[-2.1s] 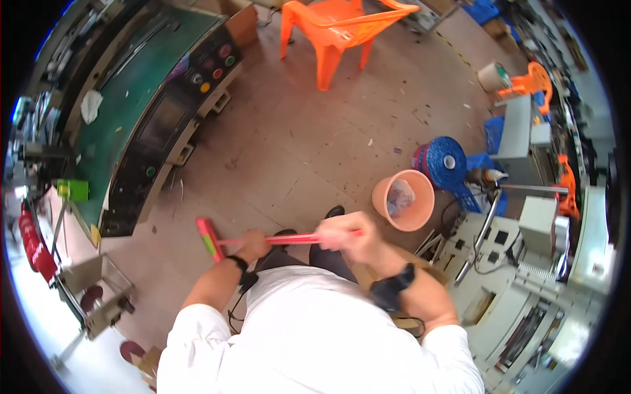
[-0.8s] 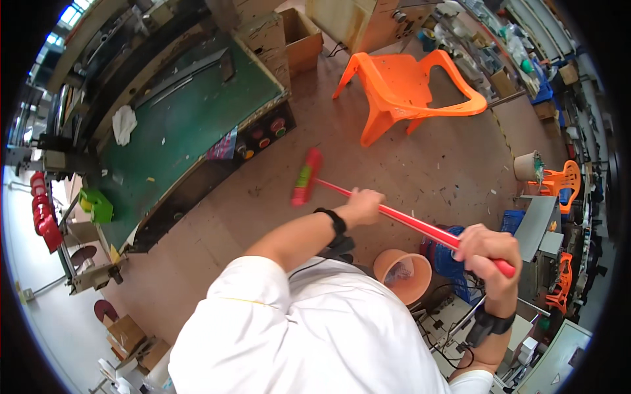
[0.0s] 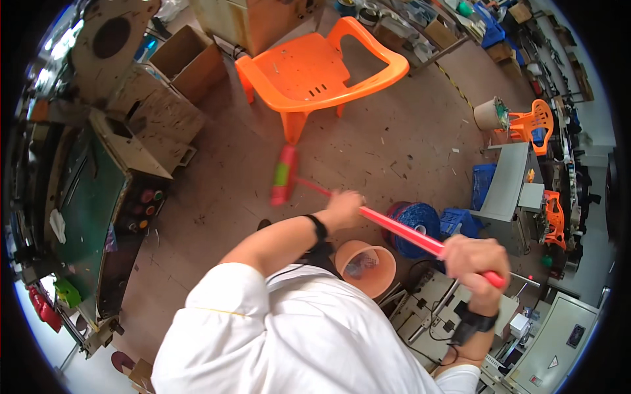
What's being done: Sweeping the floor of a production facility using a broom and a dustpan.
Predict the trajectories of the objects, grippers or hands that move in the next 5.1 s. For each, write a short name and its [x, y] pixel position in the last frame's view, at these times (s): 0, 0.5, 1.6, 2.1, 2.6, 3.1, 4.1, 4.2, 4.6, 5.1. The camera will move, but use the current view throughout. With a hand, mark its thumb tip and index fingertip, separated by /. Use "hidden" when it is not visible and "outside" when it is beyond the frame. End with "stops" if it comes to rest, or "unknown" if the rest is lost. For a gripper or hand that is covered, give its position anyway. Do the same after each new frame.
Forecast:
red broom: [367, 212] [490, 170] [458, 22] [365, 5] [347, 64] [273, 47] [267, 56] [287, 51] [403, 41] [391, 76]
orange plastic armchair: [314, 76] [314, 76] [263, 173] [233, 241] [221, 254] stops
left hand: [361, 213]/[358, 206] [384, 165]/[381, 150] [232, 247]/[235, 228] [234, 305]/[229, 296] [334, 82]/[322, 72] [273, 64]/[267, 64] [271, 80]/[267, 79] [293, 79]/[290, 77] [410, 72]/[405, 75] [364, 101]/[358, 102]
right hand: [464, 280]/[464, 278] [558, 270]/[550, 264] unknown

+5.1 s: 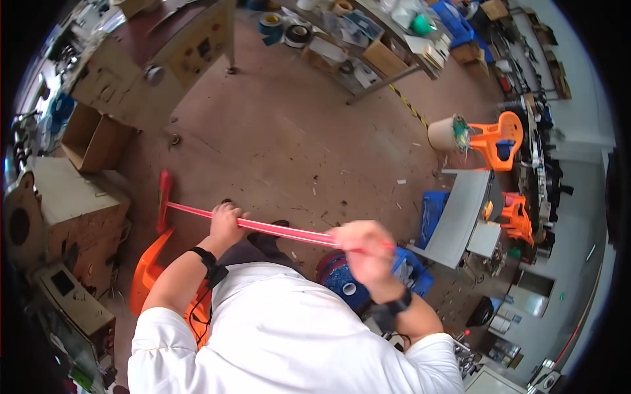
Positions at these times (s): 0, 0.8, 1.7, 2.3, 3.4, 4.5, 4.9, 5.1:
red broom: [258, 226] [364, 168] [345, 110] [387, 120] [296, 25] [331, 81] [415, 140] [421, 174]
left hand: [250, 221]/[244, 221] [350, 177]/[348, 171] [367, 146]/[365, 144] [376, 147]/[378, 143] [303, 45]/[301, 42] [321, 103]/[314, 100] [384, 155]/[383, 154] [395, 186]/[395, 184]
right hand: [383, 243]/[373, 252] [525, 246]/[507, 256] [519, 163]/[504, 164] [505, 164]/[492, 172] [402, 59]/[393, 61] [411, 140]/[397, 143] [493, 183]/[481, 180] [471, 252]/[458, 246]

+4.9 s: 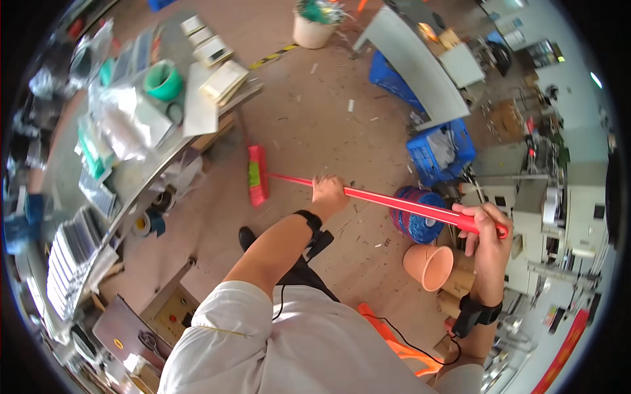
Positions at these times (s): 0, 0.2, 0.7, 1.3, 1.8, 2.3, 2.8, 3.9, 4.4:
red broom: [353, 192] [392, 201] [414, 314] [373, 220] [447, 312] [443, 256] [455, 239] [399, 175] [400, 158]
left hand: [343, 196]/[339, 191] [380, 203]/[377, 195] [398, 323]/[395, 321] [348, 221]/[348, 217] [424, 317]/[422, 312] [414, 253]/[413, 249] [433, 259]/[433, 255] [379, 181]/[376, 178] [384, 152]/[382, 151]
right hand: [478, 214]/[462, 218] [491, 280]/[479, 278] [465, 369]/[457, 371] [431, 325]/[421, 320] [488, 351]/[482, 350] [488, 315]/[481, 312] [475, 334]/[467, 332] [339, 183]/[341, 194] [357, 121]/[358, 134]

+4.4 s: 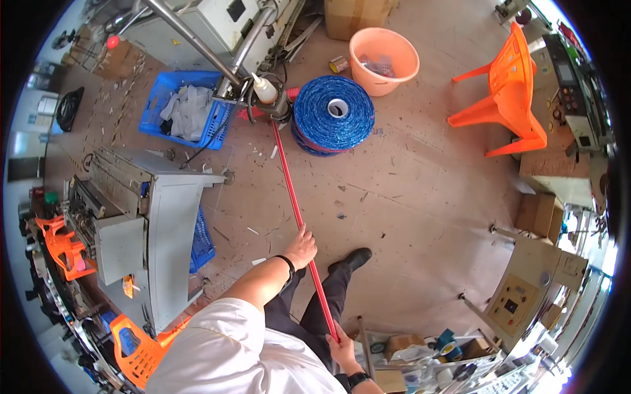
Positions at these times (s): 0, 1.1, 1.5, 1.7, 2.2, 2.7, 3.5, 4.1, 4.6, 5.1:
red broom: [301, 225] [294, 270] [285, 269] [311, 316] [283, 310] [214, 353] [278, 274] [277, 268] [294, 268] [269, 272]
left hand: [310, 249]/[307, 247] [311, 312]/[308, 310] [304, 300]/[302, 296] [340, 347]/[339, 338] [321, 226]/[320, 236] [237, 303]/[239, 311] [291, 285]/[287, 283] [295, 283]/[291, 282] [312, 279]/[308, 278] [276, 274]/[272, 274]
right hand: [327, 333]/[334, 319] outside/[352, 385] outside/[340, 391] outside unknown

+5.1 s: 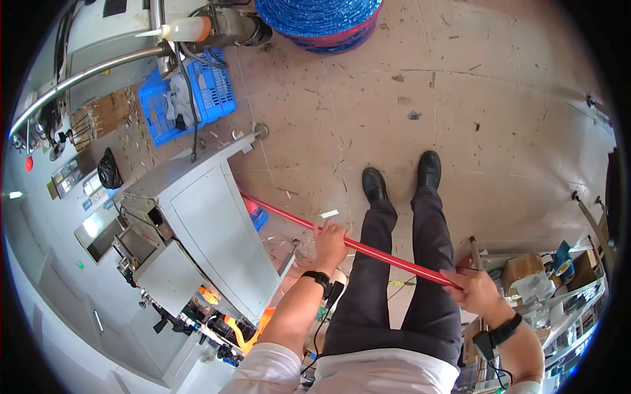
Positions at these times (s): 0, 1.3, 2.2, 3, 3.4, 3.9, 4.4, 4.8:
red broom: [335, 237] [333, 248] [295, 221] [205, 349] [181, 354] [210, 365] [253, 346] [264, 368]
left hand: [352, 229]/[347, 230] [358, 270]/[357, 265] [295, 211]/[290, 206] [295, 254]/[302, 246] [205, 293]/[214, 287] [223, 324]/[229, 319] [268, 309]/[277, 305] [300, 314]/[305, 304]
right hand: [457, 286]/[454, 272] [448, 359]/[448, 346] [375, 289]/[374, 272] unknown

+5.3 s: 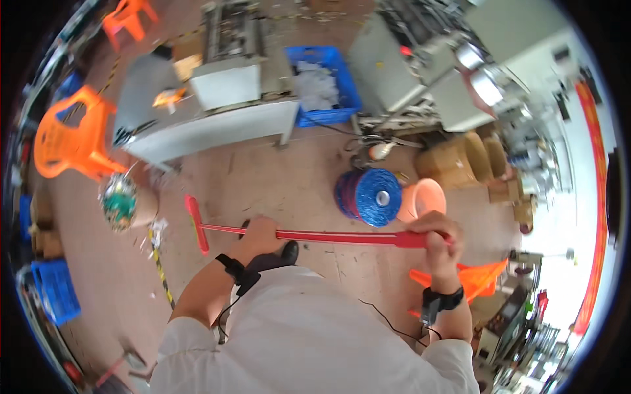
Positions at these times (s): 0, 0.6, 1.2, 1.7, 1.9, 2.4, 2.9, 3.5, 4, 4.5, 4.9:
red broom: [306, 236] [322, 256] [216, 257] [126, 291] [119, 306] [102, 336] [109, 321] [100, 321] [91, 312] [86, 265] [69, 228]
beige waste bin full of scraps: [127, 203] [127, 203] [127, 203] [127, 203] [127, 203] [127, 203] [127, 203] [141, 202] [215, 207] [69, 241] [69, 241]
left hand: [281, 238]/[275, 235] [294, 249]/[286, 246] [235, 247]/[230, 243] [153, 273]/[153, 273] [148, 288]/[151, 288] [99, 315]/[101, 312] [98, 339]/[103, 337] [88, 326]/[94, 326] [84, 307]/[89, 309] [109, 277]/[111, 277] [104, 217]/[104, 221]
right hand: [424, 232]/[413, 230] [413, 287]/[401, 285] [283, 287]/[284, 273] [69, 254]/[79, 253] [64, 294]/[67, 293] [111, 257]/[114, 253] [154, 220]/[159, 223] [162, 210]/[167, 211] [222, 238]/[227, 240] [65, 240]/[64, 225] [21, 209]/[27, 207]

